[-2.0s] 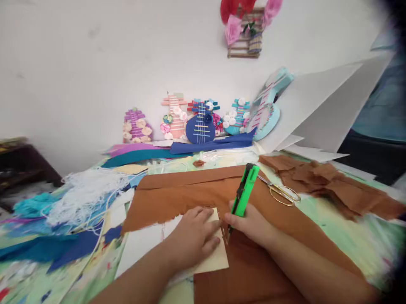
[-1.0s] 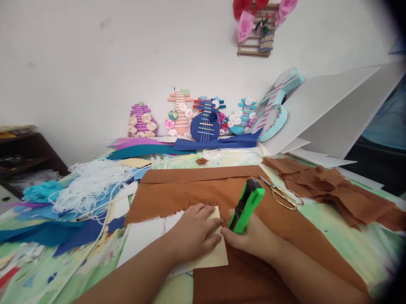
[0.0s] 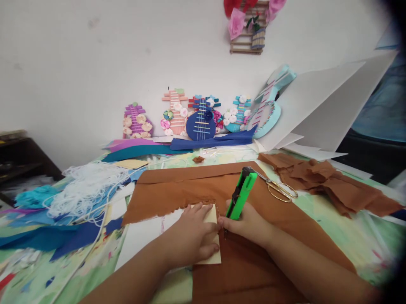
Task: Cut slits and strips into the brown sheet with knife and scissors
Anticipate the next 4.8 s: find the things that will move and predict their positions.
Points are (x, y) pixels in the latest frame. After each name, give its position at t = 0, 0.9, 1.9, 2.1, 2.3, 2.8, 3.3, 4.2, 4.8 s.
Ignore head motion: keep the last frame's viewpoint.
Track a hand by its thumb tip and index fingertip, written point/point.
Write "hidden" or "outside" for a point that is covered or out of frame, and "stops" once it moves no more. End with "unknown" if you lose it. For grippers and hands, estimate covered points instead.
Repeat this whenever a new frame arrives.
green utility knife: (240, 197) (239, 196) (240, 203) (236, 198) (241, 208) (278, 237) (288, 242) (292, 230) (296, 231)
pale yellow card: (207, 241) (205, 232) (200, 237) stops
left hand: (214, 249)/(222, 225) (220, 275)/(225, 248) (218, 267)/(221, 247) (220, 268)/(224, 244) (219, 267)/(224, 244) (221, 274)/(217, 257) (221, 273)/(221, 257) (220, 265)/(225, 256) (219, 266)/(224, 259)
right hand: (218, 222)/(232, 222) (217, 222)/(232, 224) (218, 230)/(231, 232) (218, 228)/(229, 230) (219, 232)/(230, 235) (228, 238)/(240, 246) (233, 234)/(241, 242) (234, 232)/(246, 240) (231, 234)/(243, 242)

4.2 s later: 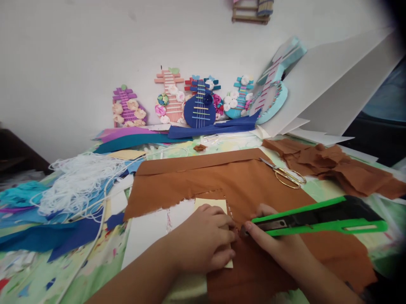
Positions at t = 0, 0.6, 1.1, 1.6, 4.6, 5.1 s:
green utility knife: (314, 219) (318, 220) (308, 223) (344, 259) (311, 181) (311, 181)
gold-handled scissors: (283, 174) (283, 174) (283, 174) (283, 174) (295, 159) (295, 173)
pale yellow card: (208, 228) (208, 228) (208, 228) (208, 249) (146, 253) (146, 253)
left hand: (234, 256)/(238, 246) (233, 257)/(238, 249) (234, 261)/(234, 254) (229, 250)/(229, 229) unknown
right hand: (246, 222)/(260, 230) (244, 224)/(257, 231) (241, 230)/(252, 235) (271, 217)/(263, 203) (287, 151)/(299, 161) (291, 180)/(284, 193)

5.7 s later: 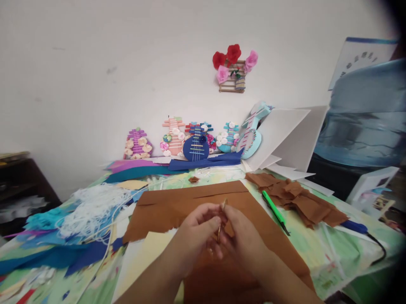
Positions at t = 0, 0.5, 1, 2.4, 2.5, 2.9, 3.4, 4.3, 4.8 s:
gold-handled scissors: (221, 220) (219, 229) (218, 235) (214, 229) (214, 228) (213, 228) (214, 238) (225, 246) (222, 243)
left hand: (226, 218)/(225, 213) (204, 277)/(207, 261) outside/(212, 271) outside/(207, 275) outside/(207, 276) outside/(206, 274) outside/(207, 274) (211, 302)/(210, 278) (210, 303)/(210, 280)
right hand: (220, 230)/(216, 208) (225, 207)/(212, 203) (224, 213)/(212, 209) (209, 197)/(209, 207) (208, 198)/(209, 208) (209, 201)/(211, 211) (211, 220)/(213, 223) (242, 229)/(225, 216) (231, 217)/(221, 217)

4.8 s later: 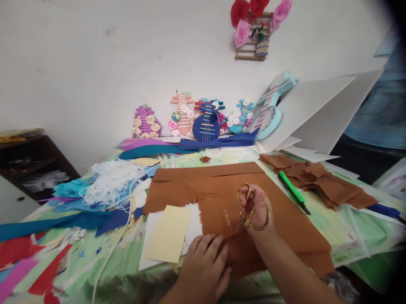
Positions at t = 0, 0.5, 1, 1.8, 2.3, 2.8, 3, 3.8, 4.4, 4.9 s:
gold-handled scissors: (246, 216) (241, 213) (235, 209) (241, 216) (243, 216) (239, 220) (237, 223) (252, 232) (248, 250) (257, 260)
left hand: (230, 266)/(230, 247) (225, 262)/(230, 249) (227, 257)/(229, 249) (227, 259)/(227, 242) (225, 257)/(229, 245) stops
right hand: (258, 192)/(243, 192) (243, 182)/(234, 190) (224, 178)/(227, 188) (246, 178)/(235, 193) (253, 180)/(239, 193) (235, 185)/(232, 197) (228, 188)/(229, 200) (270, 201)/(250, 206) (254, 224)/(239, 220) (271, 248)/(252, 229)

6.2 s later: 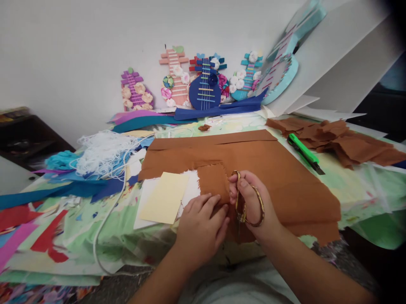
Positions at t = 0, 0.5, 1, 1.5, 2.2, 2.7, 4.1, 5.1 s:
gold-handled scissors: (242, 209) (242, 208) (244, 209) (343, 165) (281, 154) (281, 154) (281, 154) (265, 147)
left hand: (226, 218)/(229, 206) (228, 224)/(227, 209) (230, 226)/(228, 209) (230, 226)/(229, 212) (240, 192)/(220, 174) (239, 197)/(220, 177) (242, 202)/(221, 181) (220, 208)/(227, 205)
right hand: (238, 177)/(233, 184) (234, 177)/(237, 190) (240, 181)/(237, 196) (317, 120)/(317, 142) (194, 157)/(197, 142) (189, 158)/(193, 146) (189, 158)/(193, 147) (264, 142)/(265, 146)

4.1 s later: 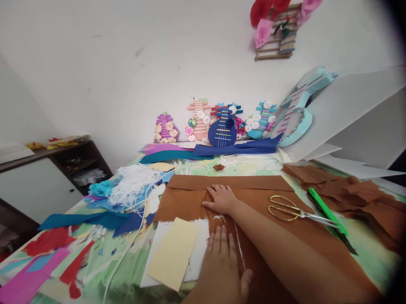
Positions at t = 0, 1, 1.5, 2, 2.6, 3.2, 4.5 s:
gold-handled scissors: (298, 213) (280, 202) (255, 249) (273, 252) (265, 218) (264, 213) (246, 220)
left hand: (253, 271)/(231, 235) (228, 277)/(236, 273) (248, 257)/(273, 267) (251, 276)/(256, 250) (254, 272)/(237, 232) (253, 278)/(240, 237) (233, 258)/(241, 238)
right hand: (202, 202)/(207, 188) (279, 198)/(280, 201) unknown

